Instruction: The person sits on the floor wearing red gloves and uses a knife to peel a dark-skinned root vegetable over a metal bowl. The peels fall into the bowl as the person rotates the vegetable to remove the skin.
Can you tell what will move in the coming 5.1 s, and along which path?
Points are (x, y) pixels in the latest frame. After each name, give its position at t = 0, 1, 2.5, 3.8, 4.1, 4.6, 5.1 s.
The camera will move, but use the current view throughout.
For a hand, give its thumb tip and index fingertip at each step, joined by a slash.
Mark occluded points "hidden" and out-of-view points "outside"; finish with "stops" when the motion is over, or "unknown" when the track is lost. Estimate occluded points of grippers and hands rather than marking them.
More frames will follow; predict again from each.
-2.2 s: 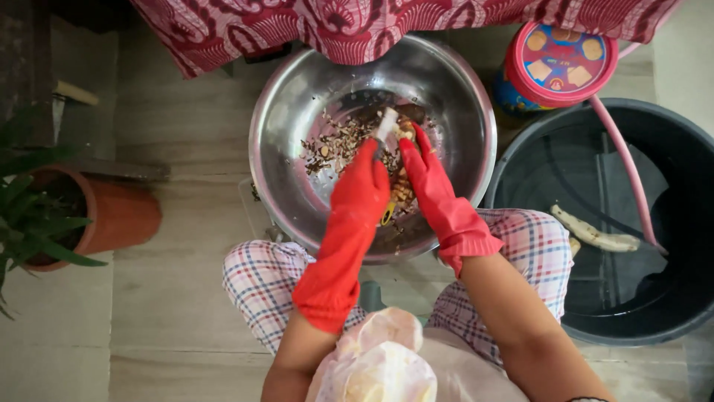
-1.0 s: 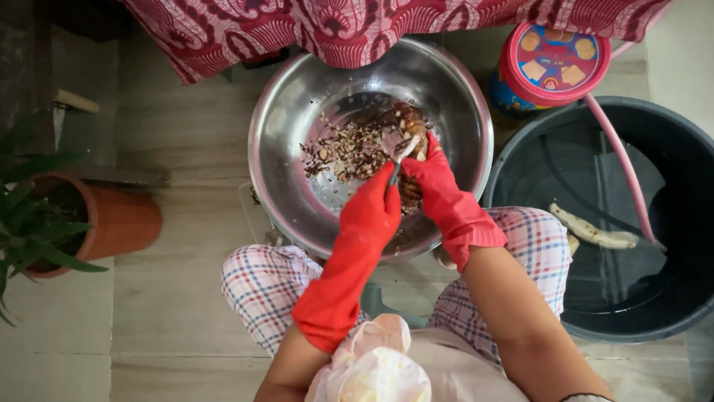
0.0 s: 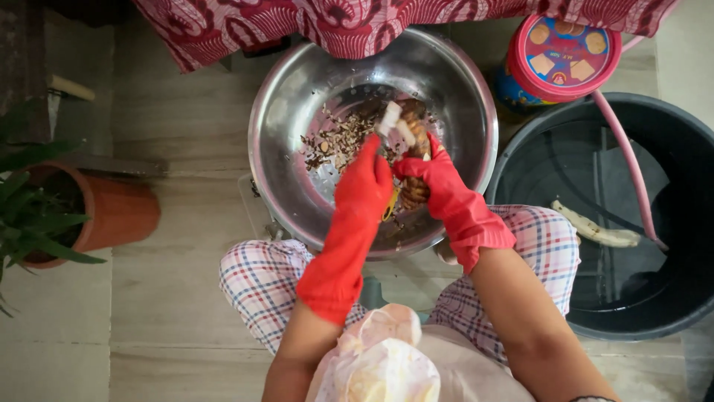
white peeler with black handle: (384, 132) (381, 126) (370, 117) (384, 134) (384, 138) (381, 151) (381, 144)
long brown-skinned root vegetable: (416, 154) (413, 146) (406, 139) (405, 149) (404, 149) (410, 152) (413, 144)
left hand: (384, 161)/(380, 140) (381, 149)/(377, 132) (372, 147)/(366, 125) (382, 157)/(379, 140) (381, 164)/(379, 148) (372, 173)/(371, 153) (376, 168)/(372, 149)
right hand: (389, 173)/(407, 131) (395, 167)/(411, 133) (390, 172)/(403, 138) (375, 175)/(395, 131) (377, 179)/(391, 137) (381, 181)/(395, 139) (383, 176)/(398, 129)

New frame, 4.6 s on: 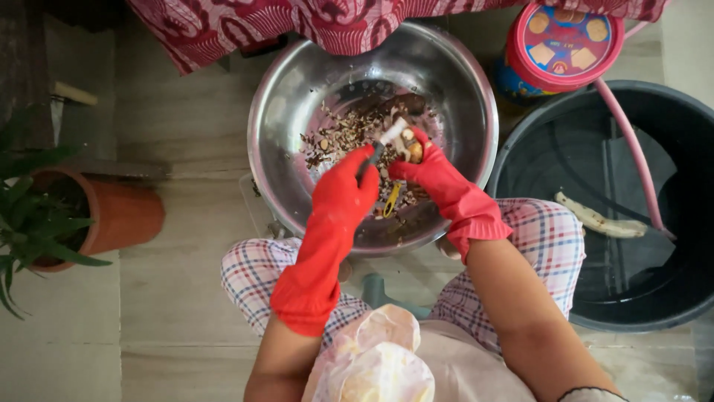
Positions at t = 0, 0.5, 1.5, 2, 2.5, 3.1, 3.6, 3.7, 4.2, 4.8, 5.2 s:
white peeler with black handle: (380, 145) (380, 138) (400, 167) (394, 150) (378, 133) (393, 144) (391, 144) (387, 133) (394, 135) (394, 139) (387, 144)
left hand: (372, 168)/(371, 148) (376, 163)/(372, 144) (393, 187)/(392, 168) (388, 169)/(385, 153) (375, 154)/(371, 137) (388, 164)/(385, 146) (392, 166)/(389, 158) (387, 156)/(384, 145) (392, 154)/(388, 141) (390, 156)/(385, 142) (383, 169)/(379, 147)
right hand: (381, 176)/(394, 133) (384, 171)/(397, 122) (387, 169)/(401, 130) (387, 168)/(402, 128) (388, 175)/(399, 130) (385, 171)/(403, 134) (399, 171)/(411, 138) (400, 171)/(411, 136) (402, 170)/(413, 139) (384, 156)/(406, 138) (373, 160)/(384, 151)

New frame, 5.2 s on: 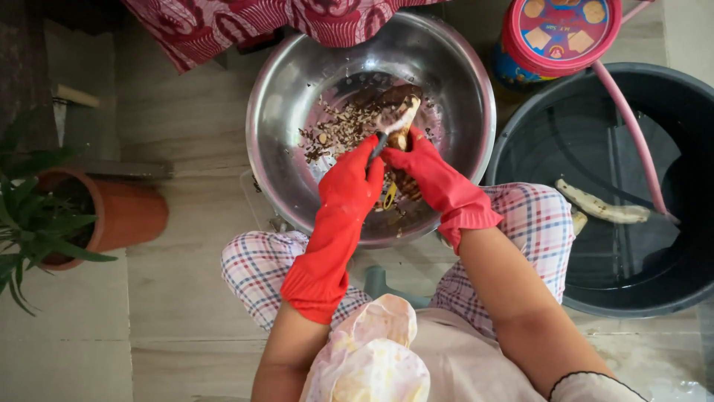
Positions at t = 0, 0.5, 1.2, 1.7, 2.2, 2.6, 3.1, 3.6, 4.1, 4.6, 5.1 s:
white peeler with black handle: (384, 136) (383, 126) (379, 121) (384, 134) (379, 129) (375, 118) (369, 117) (387, 133) (385, 130) (370, 126) (379, 144)
left hand: (380, 161)/(375, 140) (382, 149)/(383, 136) (376, 142)/(373, 126) (378, 154)/(376, 138) (375, 148)/(372, 132) (373, 142)/(371, 128) (365, 142)/(361, 122) (384, 157)/(380, 138) (381, 155)/(378, 136) (368, 151)/(362, 132) (376, 168)/(370, 146)
right hand: (369, 153)/(380, 144) (363, 172)/(386, 134) (365, 180)/(389, 138) (373, 166)/(387, 132) (377, 176)/(383, 137) (374, 179)/(389, 130) (372, 176)/(383, 130) (371, 177)/(391, 120) (367, 178)/(388, 116) (375, 161)/(381, 139) (389, 127)/(388, 129)

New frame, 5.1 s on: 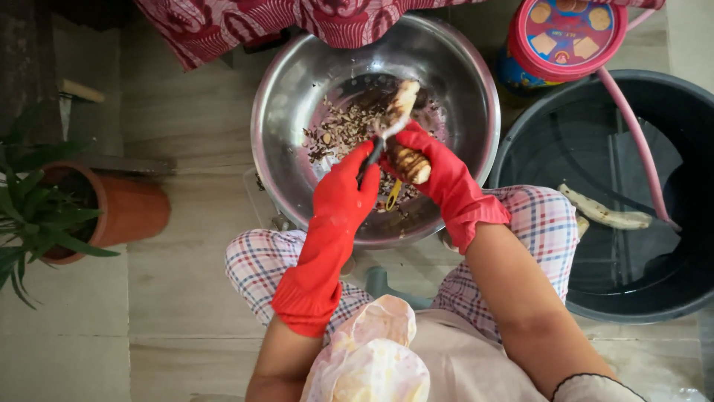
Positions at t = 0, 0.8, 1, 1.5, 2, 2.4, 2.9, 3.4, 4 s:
white peeler with black handle: (380, 143) (368, 120) (378, 148) (382, 145) (384, 135) (392, 141) (397, 136) (386, 146) (380, 138)
long brown-skinned root vegetable: (398, 134) (390, 146) (400, 130) (403, 131) (406, 132) (412, 124) (412, 124) (410, 129) (405, 129)
left hand: (376, 167)/(372, 145) (366, 148)/(361, 126) (375, 170)/(371, 151) (378, 166)/(376, 149) (382, 160)/(380, 142) (389, 163)/(386, 149) (395, 162)/(390, 145) (378, 167)/(376, 150) (377, 160)/(372, 143)
right hand: (390, 126)/(390, 128) (386, 133)/(390, 119) (390, 131)/(396, 114) (377, 165)/(401, 111) (375, 169)/(403, 114) (380, 160)/(401, 112) (392, 158)/(408, 122) (389, 155)/(409, 113) (395, 132)/(387, 127)

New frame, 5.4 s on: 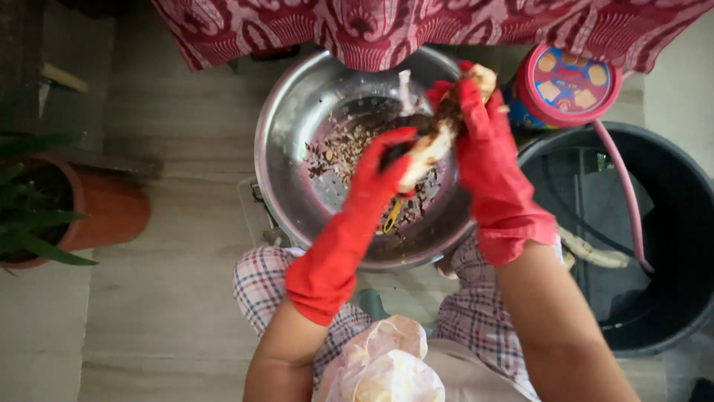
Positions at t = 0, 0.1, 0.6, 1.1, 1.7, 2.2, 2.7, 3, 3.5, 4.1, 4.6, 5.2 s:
white peeler with black handle: (404, 117) (411, 129) (418, 195) (420, 196) (420, 198) (423, 199) (420, 185) (421, 153) (413, 161) (408, 168) (405, 170) (416, 206)
long brown-skinned root vegetable: (444, 128) (443, 140) (439, 171) (443, 168) (449, 171) (449, 175) (443, 170) (430, 185) (439, 187) (425, 182) (424, 180) (430, 181)
left hand: (408, 161)/(409, 136) (420, 168)/(420, 142) (415, 221)/(413, 196) (409, 223)/(409, 198) (409, 225)/(409, 200) (409, 223)/(410, 201) (410, 211)/(410, 189) (412, 179)/(411, 158) (406, 190)/(406, 167) (402, 194)/(401, 171) (400, 196)/(400, 174) (409, 239)/(409, 213)
right hand: (462, 90)/(465, 70) (464, 96)/(448, 86) (460, 111)/(432, 129) (461, 118)/(424, 136) (459, 124)/(425, 129) (466, 123)/(426, 124) (475, 126)/(427, 121) (444, 130)/(417, 134) (449, 125)/(410, 130) (452, 142)/(417, 136) (454, 152)/(421, 141) (460, 137)/(428, 126)

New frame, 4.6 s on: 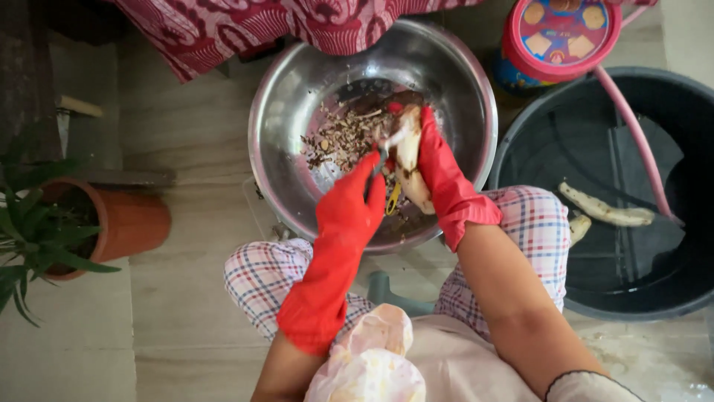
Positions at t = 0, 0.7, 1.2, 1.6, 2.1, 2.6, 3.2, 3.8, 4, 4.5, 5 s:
white peeler with black handle: (384, 151) (401, 186) (399, 178) (390, 136) (391, 146) (394, 162) (409, 183) (405, 170) (390, 138) (384, 147) (375, 144)
long brown-skinned root vegetable: (409, 159) (419, 159) (417, 161) (405, 163) (411, 152) (411, 148) (421, 158) (419, 163) (411, 174) (414, 167) (409, 166)
left hand: (381, 177)/(381, 155) (396, 218)/(395, 193) (392, 198)/(390, 177) (386, 163)/(383, 143) (387, 172)/(385, 152) (391, 184)/(388, 165) (406, 212)/(403, 189) (399, 198)/(397, 176) (389, 167)/(386, 147) (385, 175)/(381, 154) (374, 170)/(369, 152)
right hand: (434, 126)/(404, 120) (441, 110)/(411, 104) (440, 115)/(414, 108) (412, 118)/(393, 113) (414, 136)/(412, 114) (416, 117)/(402, 110) (419, 123)/(405, 121) (421, 114)/(402, 118) (420, 121)/(400, 126) (428, 119)/(402, 128) (408, 127)/(400, 133)

